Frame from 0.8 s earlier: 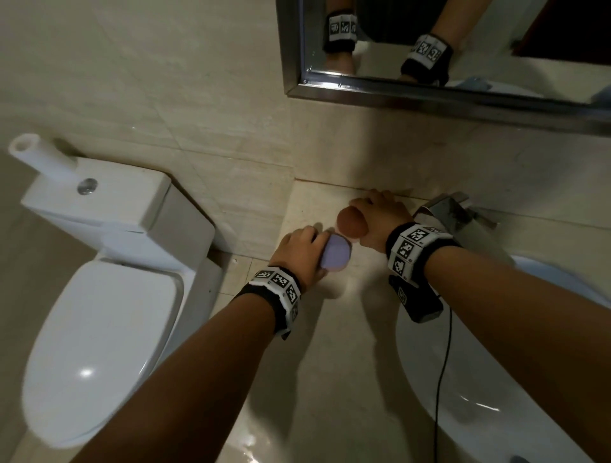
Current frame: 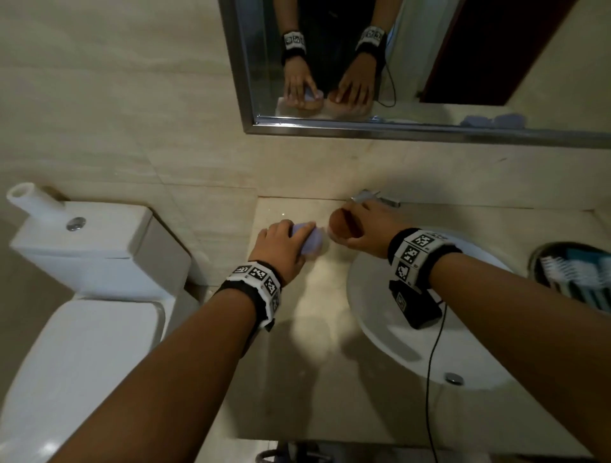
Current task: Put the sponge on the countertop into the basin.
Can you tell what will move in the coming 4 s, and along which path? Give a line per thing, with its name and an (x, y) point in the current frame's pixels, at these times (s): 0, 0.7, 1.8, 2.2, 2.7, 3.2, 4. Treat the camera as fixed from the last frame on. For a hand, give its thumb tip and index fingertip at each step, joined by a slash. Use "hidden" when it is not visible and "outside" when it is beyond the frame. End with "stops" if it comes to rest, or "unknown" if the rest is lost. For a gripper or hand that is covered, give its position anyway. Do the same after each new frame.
purple sponge: (306, 240) (472, 289) outside outside outside outside outside
reddish-brown sponge: (346, 224) (522, 278) outside outside outside outside outside
left hand: (304, 253)/(310, 218) (477, 304)/(472, 259) outside outside outside outside outside
right hand: (334, 239)/(343, 206) (521, 299)/(519, 253) outside outside outside outside outside

